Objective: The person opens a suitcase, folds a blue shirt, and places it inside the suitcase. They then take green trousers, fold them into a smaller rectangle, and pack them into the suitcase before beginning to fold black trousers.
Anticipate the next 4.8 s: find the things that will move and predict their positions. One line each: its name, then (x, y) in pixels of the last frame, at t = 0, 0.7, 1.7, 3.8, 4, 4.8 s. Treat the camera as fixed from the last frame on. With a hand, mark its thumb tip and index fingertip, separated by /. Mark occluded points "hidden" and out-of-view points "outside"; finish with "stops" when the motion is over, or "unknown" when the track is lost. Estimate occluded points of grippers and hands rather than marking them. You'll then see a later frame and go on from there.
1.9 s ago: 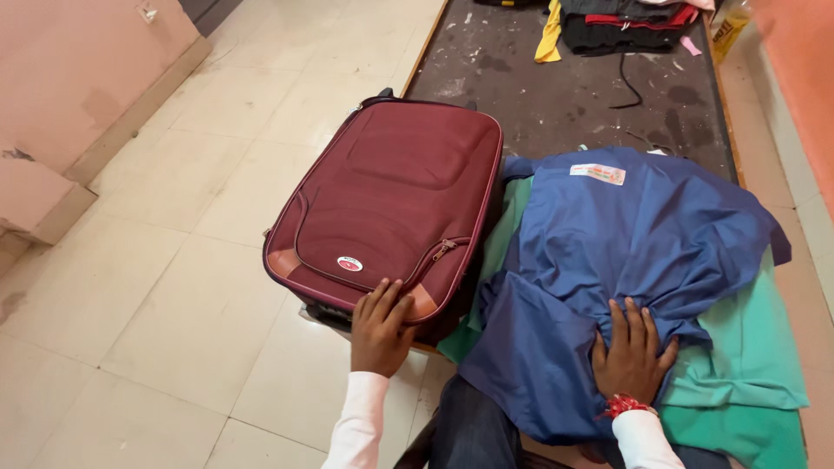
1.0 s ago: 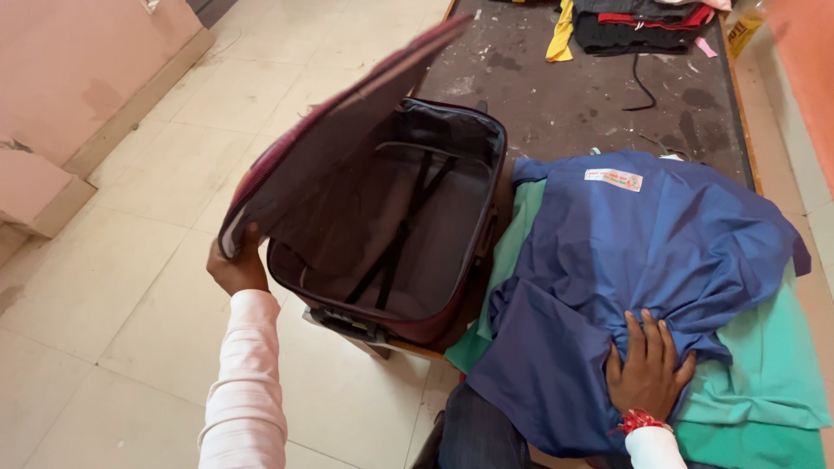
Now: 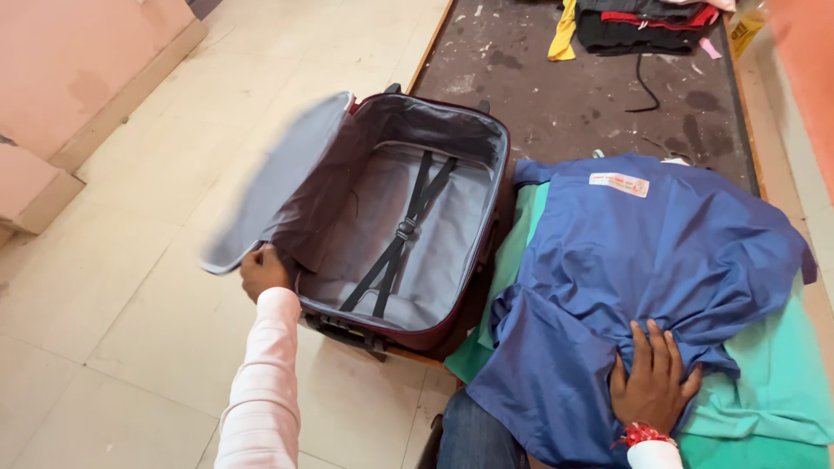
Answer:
maroon suitcase: (388, 219) (408, 229) (615, 265) stops
blue shirt: (635, 287) (635, 287) (623, 322) (676, 240) (732, 105) (612, 326)
left hand: (271, 247)/(264, 252) (417, 314)/(400, 323) (518, 435)/(517, 425) outside/(461, 2) outside (333, 337)/(345, 318)
right hand: (617, 352)/(635, 325) (618, 357)/(639, 329) outside/(701, 458) outside outside outside

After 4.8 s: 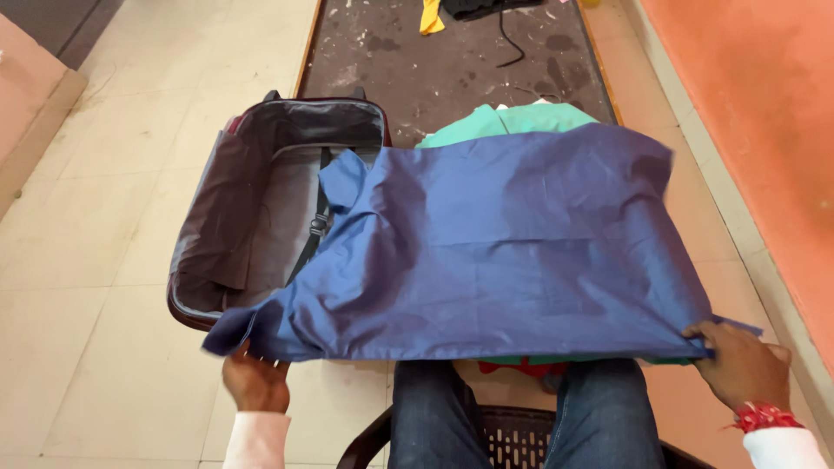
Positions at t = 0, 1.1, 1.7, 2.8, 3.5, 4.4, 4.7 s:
blue shirt: (495, 254) (503, 228) (498, 229) (490, 251) (500, 261) (475, 272) (468, 275)
left hand: (242, 339)/(254, 319) (288, 274)/(283, 277) (288, 260)/(282, 249) (308, 223)/(314, 200) (353, 250)/(342, 215) (228, 274)/(227, 274) (216, 282)/(218, 267)
right hand: (698, 356)/(690, 333) (686, 263)/(734, 242) (715, 296)/(725, 286) (637, 178)/(624, 139) (673, 178)/(668, 173) (708, 282)/(705, 260) (702, 293)/(692, 266)

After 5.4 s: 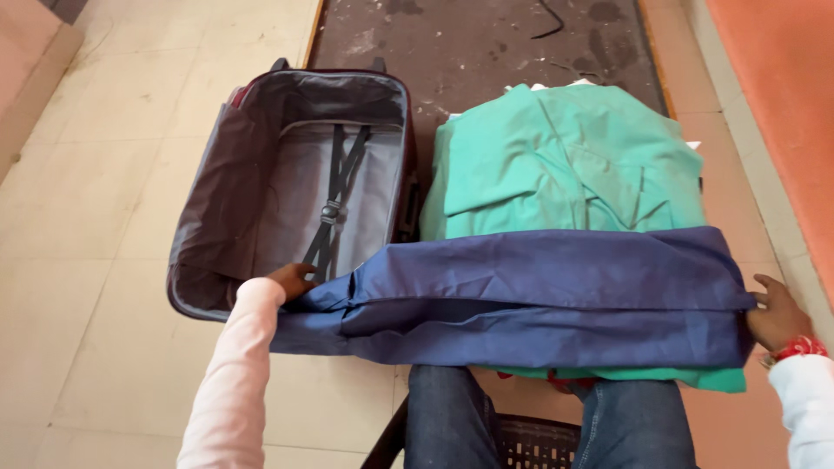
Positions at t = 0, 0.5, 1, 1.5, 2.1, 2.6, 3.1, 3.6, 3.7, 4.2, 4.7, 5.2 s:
blue shirt: (515, 300) (517, 302) (533, 303) (559, 296) (509, 307) (498, 304) (545, 301) (579, 287) (567, 286) (513, 288) (508, 286) (524, 290)
left hand: (320, 282)/(321, 268) (558, 368)/(571, 327) (696, 332)/(694, 277) (739, 354)/(730, 294) (553, 297)/(593, 285) (586, 301)/(544, 277) (706, 340)/(674, 280) (714, 298)/(692, 263) (649, 291)/(646, 269) (601, 288)/(581, 246) (571, 236)/(570, 226) (646, 353)/(669, 309)
right hand: (750, 308)/(757, 269) (782, 319)/(761, 329) (736, 321)/(717, 323) (755, 298)/(759, 289) (663, 317)/(660, 287) (638, 281)/(643, 248) (719, 282)/(735, 245) (779, 271)/(803, 234) (732, 290)/(733, 244) (617, 317)/(619, 272) (609, 317)/(615, 274) (668, 269)/(680, 255)

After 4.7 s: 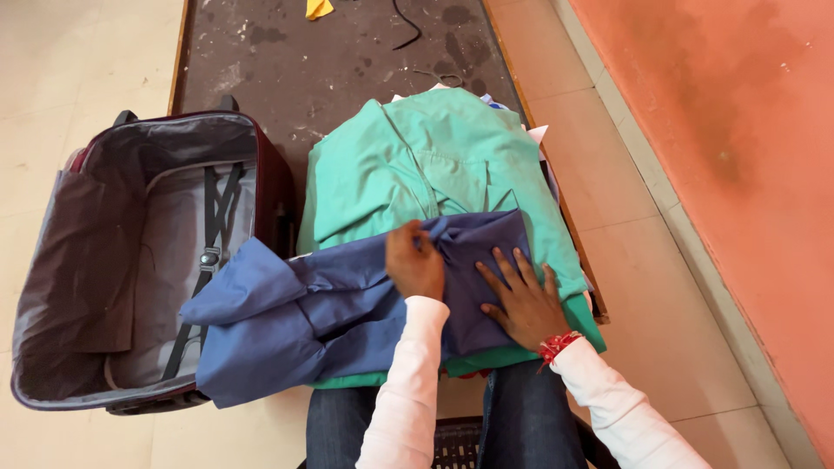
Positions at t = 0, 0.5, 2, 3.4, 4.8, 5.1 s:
blue shirt: (371, 300) (382, 302) (434, 306) (499, 297) (451, 294) (449, 295)
left hand: (428, 238)/(424, 228) (515, 335)/(524, 290) (546, 391)/(543, 347) (468, 351)/(455, 323) (396, 313)/(374, 301) (389, 307)/(376, 318)
right hand: (482, 307)/(480, 264) (529, 250)/(540, 234) (521, 271)/(546, 238) (536, 293)/(551, 280) (500, 303)/(516, 272) (505, 296)/(502, 288)

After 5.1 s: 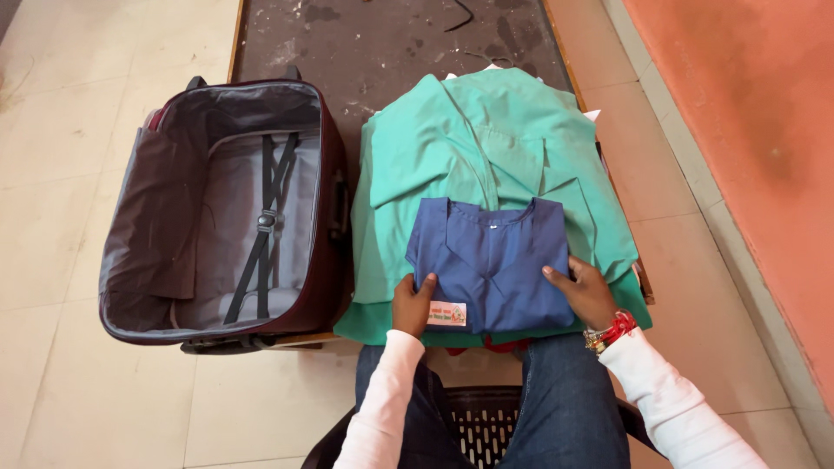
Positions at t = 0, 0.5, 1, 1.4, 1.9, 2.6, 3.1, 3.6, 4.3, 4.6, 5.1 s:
maroon suitcase: (225, 215) (225, 215) (225, 215) (225, 215) (225, 215) (227, 196) stops
blue shirt: (490, 266) (482, 280) (371, 215) (227, 208) (266, 239) (269, 226) (286, 226) (278, 217) (275, 245) (269, 242) (260, 248)
left hand: (431, 274)/(417, 285) (415, 281)/(415, 301) (274, 201)/(271, 228) (128, 200)/(132, 221) (258, 294)/(255, 243) (312, 266)/(319, 232) (262, 257)/(282, 240) (288, 258)/(302, 240) (280, 285)/(298, 257) (283, 280)/(297, 254) (244, 289)/(250, 295)
right hand: (546, 268)/(543, 262) (529, 267)/(530, 255) (423, 196)/(424, 181) (264, 192)/(280, 185) (267, 247)/(269, 230) (268, 238)/(272, 237) (270, 239)/(276, 243) (270, 239)/(276, 245) (266, 263)/(282, 264) (273, 262)/(293, 271) (281, 251)/(298, 264)

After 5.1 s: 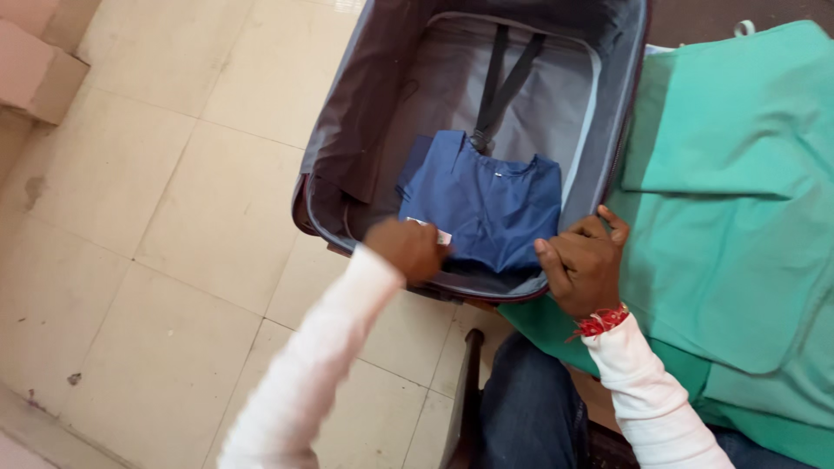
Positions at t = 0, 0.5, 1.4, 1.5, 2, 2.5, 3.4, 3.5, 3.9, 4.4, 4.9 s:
blue shirt: (480, 206) (486, 208) (460, 210) (468, 218) (471, 226) stops
light green trousers: (743, 221) (743, 221) (743, 221) (743, 221) (739, 218) (684, 345) (667, 334) (668, 334) (681, 330) (668, 328) (677, 318)
left hand: (450, 249)/(445, 252) (453, 249)/(452, 234) (513, 262)/(515, 262) (522, 233)/(526, 220) (641, 350)/(666, 330) outside/(573, 459) (542, 425)/(544, 364) (603, 434)/(601, 379) (831, 396)/outside outside (782, 371)/(790, 347)
right hand: (540, 242)/(550, 263) (543, 246)/(552, 265) (708, 383)/(717, 339) (753, 408)/(775, 353) (832, 411)/outside outside outside outside outside outside outside

